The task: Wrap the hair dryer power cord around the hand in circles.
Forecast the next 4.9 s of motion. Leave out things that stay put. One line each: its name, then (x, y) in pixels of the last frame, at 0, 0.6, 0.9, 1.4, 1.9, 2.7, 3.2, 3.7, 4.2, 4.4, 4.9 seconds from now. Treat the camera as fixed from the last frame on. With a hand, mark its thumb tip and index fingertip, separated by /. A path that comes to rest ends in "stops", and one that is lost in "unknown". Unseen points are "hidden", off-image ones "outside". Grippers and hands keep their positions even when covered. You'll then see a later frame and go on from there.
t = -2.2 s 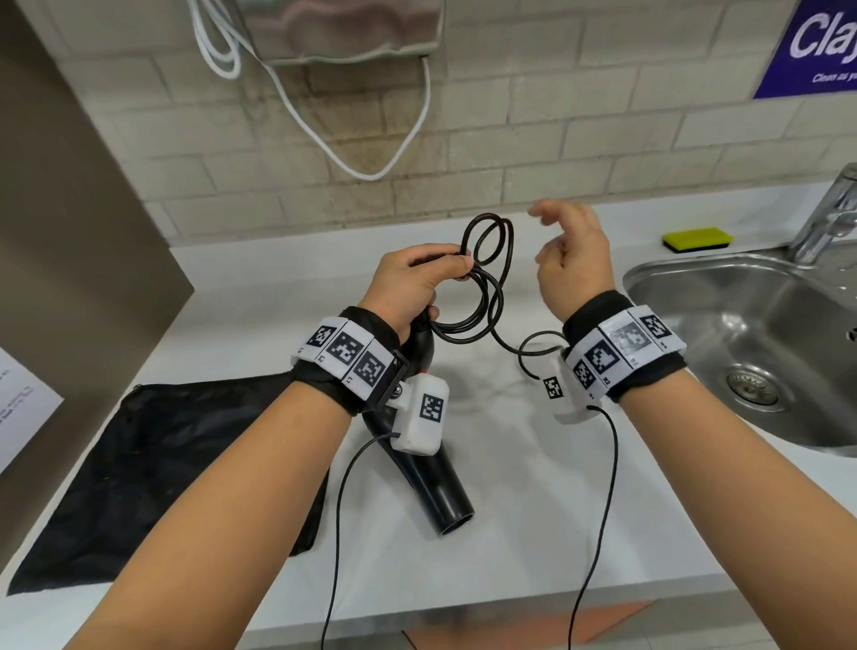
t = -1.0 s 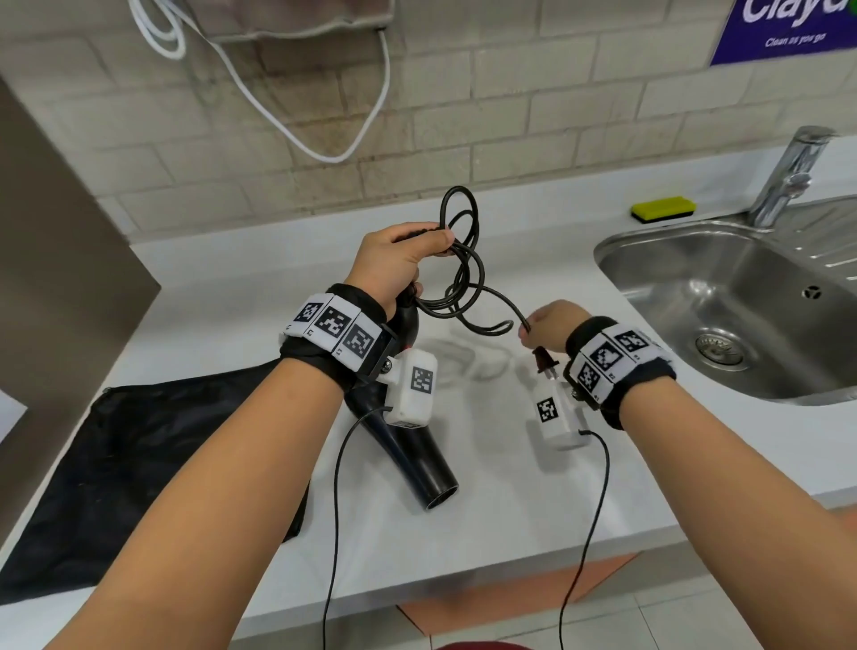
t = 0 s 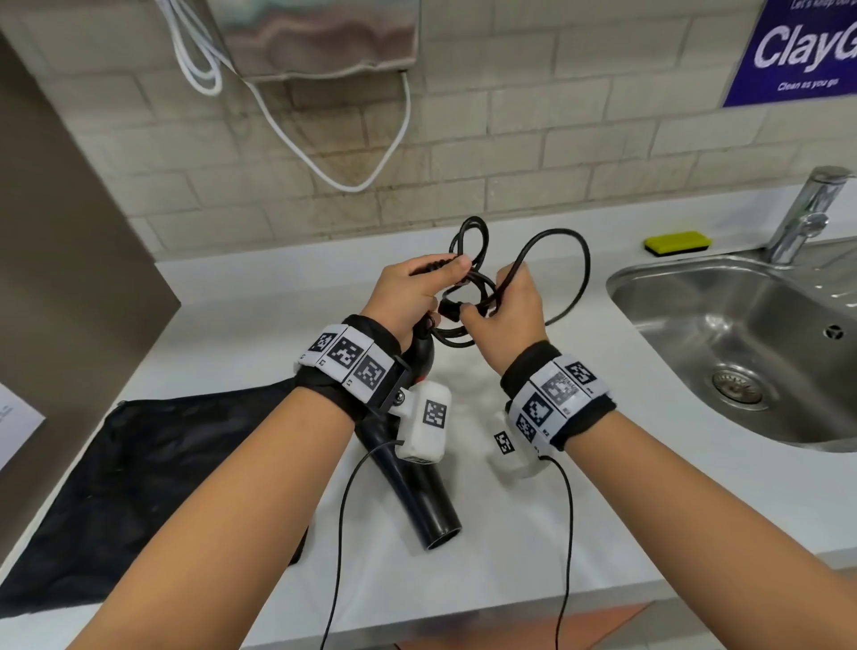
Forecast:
black hair dryer with power cord: (419, 359) (414, 360) (413, 360) (405, 365) (396, 370) (397, 369) (384, 373) (386, 367) (402, 369) stops
left hand: (467, 262)/(465, 264) (449, 259)/(447, 247) (448, 260)/(445, 243) (441, 262)/(440, 250) (428, 267)/(431, 254) (429, 270)/(434, 264) (405, 266)/(414, 263) (411, 263)/(414, 250) (437, 267)/(439, 266) (435, 268)/(436, 267) (440, 265)/(440, 259)
right hand: (466, 299)/(488, 286) (495, 387)/(502, 405) (511, 353)/(494, 347) (452, 337)/(448, 340) (471, 327)/(462, 299) (491, 339)/(493, 349) (505, 365)/(512, 370) (454, 352)/(429, 341) (490, 339)/(487, 342) (498, 351)/(494, 354) (485, 296)/(474, 296)

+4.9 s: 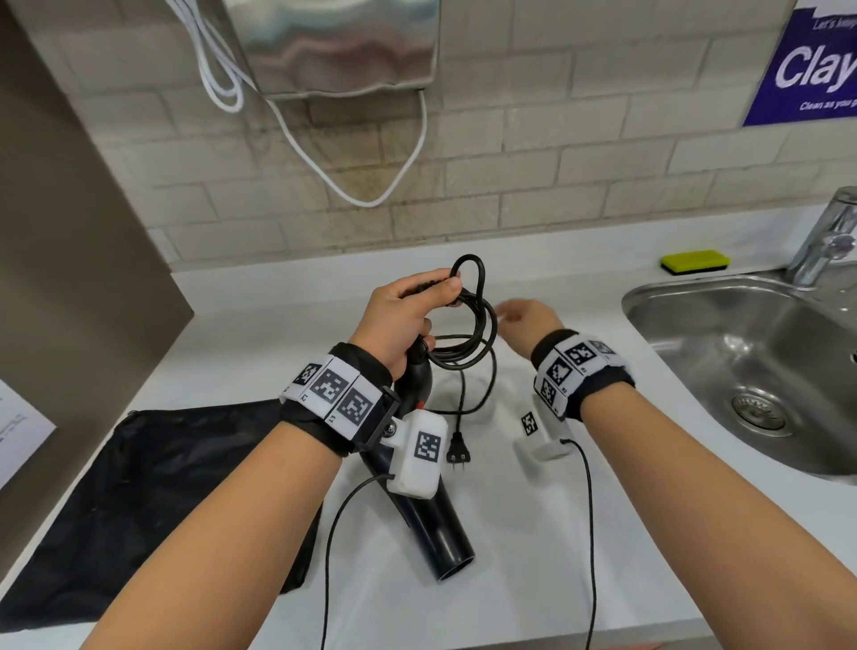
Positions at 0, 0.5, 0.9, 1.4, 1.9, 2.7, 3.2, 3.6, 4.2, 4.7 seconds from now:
left hand: (455, 283)/(455, 277) (449, 273)/(452, 275) (448, 280)/(451, 280) (442, 281)/(448, 282) (458, 293)/(459, 282) (427, 299)/(455, 284) (461, 283)/(457, 278) (459, 278)/(458, 273) (463, 286)/(464, 275) (466, 281)/(468, 272)
right hand: (499, 314)/(488, 313) (462, 266)/(453, 250) (458, 289)/(453, 267) (456, 271)/(462, 278) (437, 325)/(437, 315) (434, 317)/(463, 293) (446, 306)/(462, 301) (473, 258)/(468, 278) (454, 244)/(455, 256) (479, 262)/(470, 273)

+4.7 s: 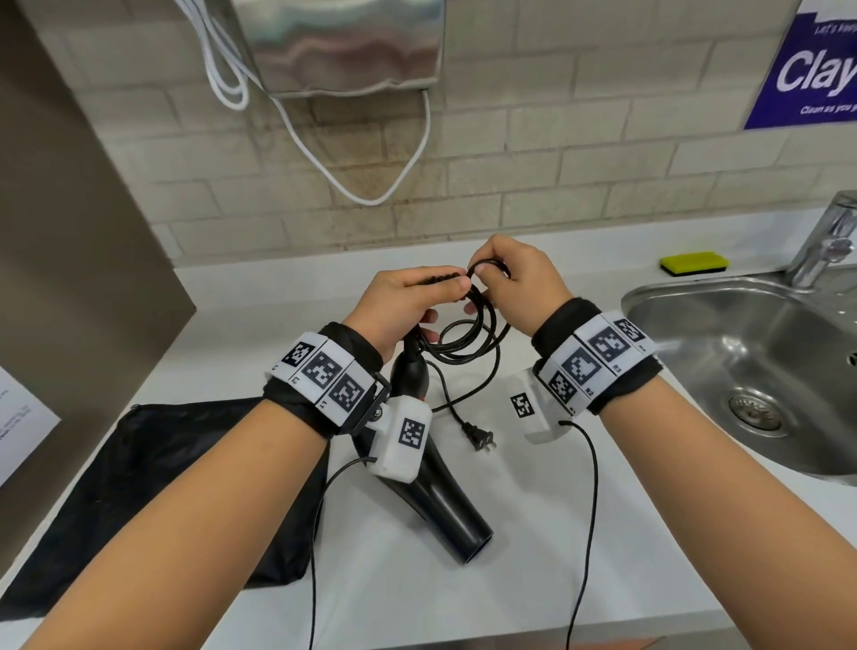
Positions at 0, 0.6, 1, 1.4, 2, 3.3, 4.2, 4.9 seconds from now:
left hand: (468, 280)/(470, 271) (459, 281)/(467, 266) (450, 277)/(450, 261) (456, 279)/(454, 264) (451, 278)/(451, 265) (464, 270)/(463, 276) (447, 273)/(447, 274) (444, 276)/(450, 269)
right hand: (480, 261)/(471, 272) (462, 260)/(452, 260) (513, 364)/(516, 367) (464, 428)/(484, 415) (521, 351)/(516, 358) (475, 339)/(464, 327) (555, 404)/(555, 398) (431, 360)/(410, 343)

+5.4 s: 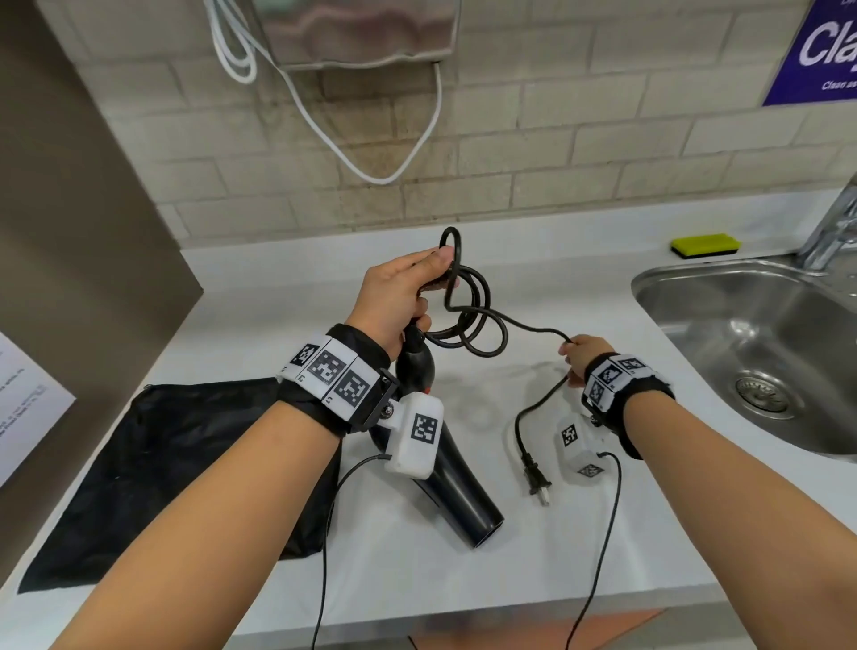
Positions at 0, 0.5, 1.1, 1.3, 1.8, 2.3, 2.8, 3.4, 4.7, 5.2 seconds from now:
left hand: (444, 252)/(454, 255) (452, 250)/(462, 242) (442, 248)/(453, 248) (438, 249)/(449, 248) (456, 252)/(465, 252) (455, 249)/(465, 245) (465, 246)/(475, 243) (452, 252)/(460, 249) (480, 276)/(489, 267) (482, 271)/(491, 264)
right hand: (562, 350)/(555, 346) (448, 332)/(427, 313) (537, 315)/(526, 322) (547, 347)/(546, 345) (511, 263)/(486, 274) (463, 270)/(466, 237) (459, 277)/(472, 249) (483, 262)/(479, 303) (519, 314)/(509, 314) (541, 392)/(536, 379)

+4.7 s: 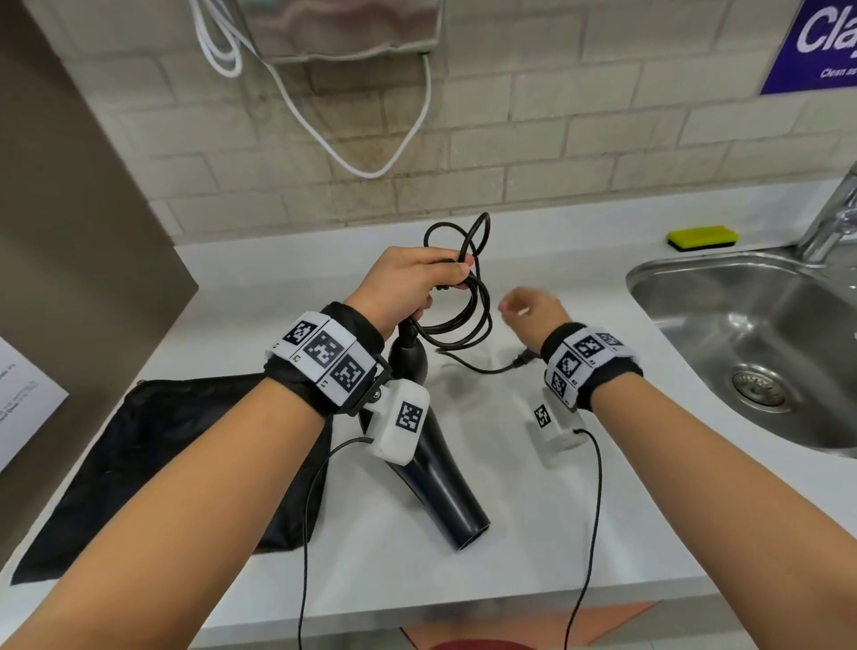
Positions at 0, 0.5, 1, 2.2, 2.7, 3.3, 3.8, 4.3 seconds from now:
black hair dryer with power cord: (407, 362) (412, 362) (421, 358) (432, 353) (431, 354) stops
left hand: (463, 269)/(472, 260) (464, 264)/(474, 257) (462, 248)/(468, 256) (455, 246)/(465, 244) (472, 248)/(476, 252) (449, 234)/(463, 237) stops
right hand: (507, 308)/(497, 308) (532, 386)/(527, 373) (517, 254)/(521, 260) (444, 278)/(461, 275) (470, 277)/(470, 253) (533, 349)/(532, 340) (509, 358)/(510, 355) (453, 326)/(450, 327)

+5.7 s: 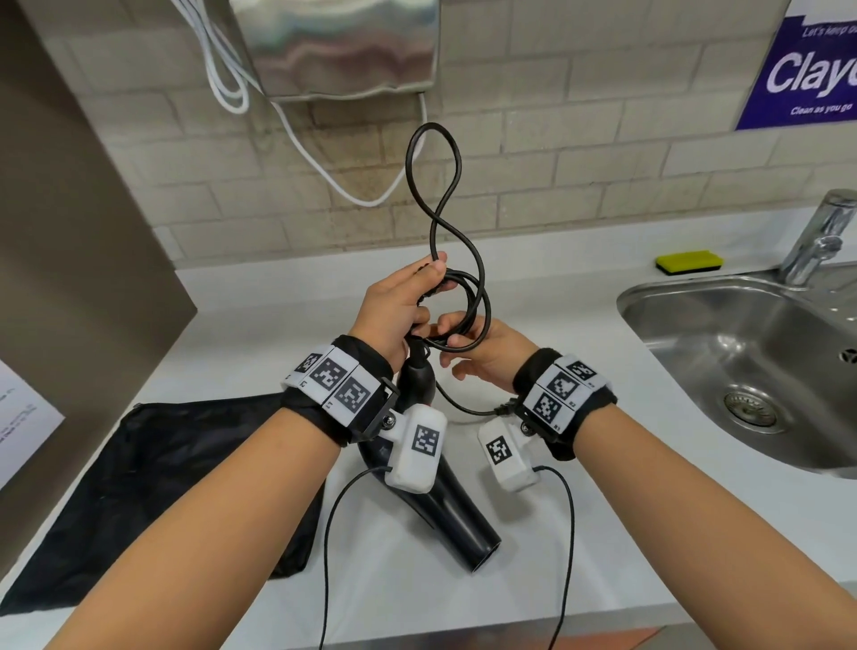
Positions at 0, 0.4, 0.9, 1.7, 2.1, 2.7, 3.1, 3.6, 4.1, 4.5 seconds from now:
left hand: (438, 264)/(446, 258) (440, 266)/(446, 266) (428, 262)/(441, 263) (434, 267)/(444, 269) (435, 278)/(445, 278) (430, 277)/(441, 277) (438, 275)/(446, 264) (437, 273)/(445, 263) (429, 263)/(439, 267) (446, 275)/(450, 274)
right hand: (433, 348)/(438, 333) (434, 356)/(432, 346) (458, 388)/(460, 393) (461, 336)/(458, 333) (470, 349)/(460, 346) (477, 371)/(465, 378) (468, 233)/(446, 244) (436, 282)/(441, 257) (438, 294)/(442, 268) (433, 313)/(420, 284)

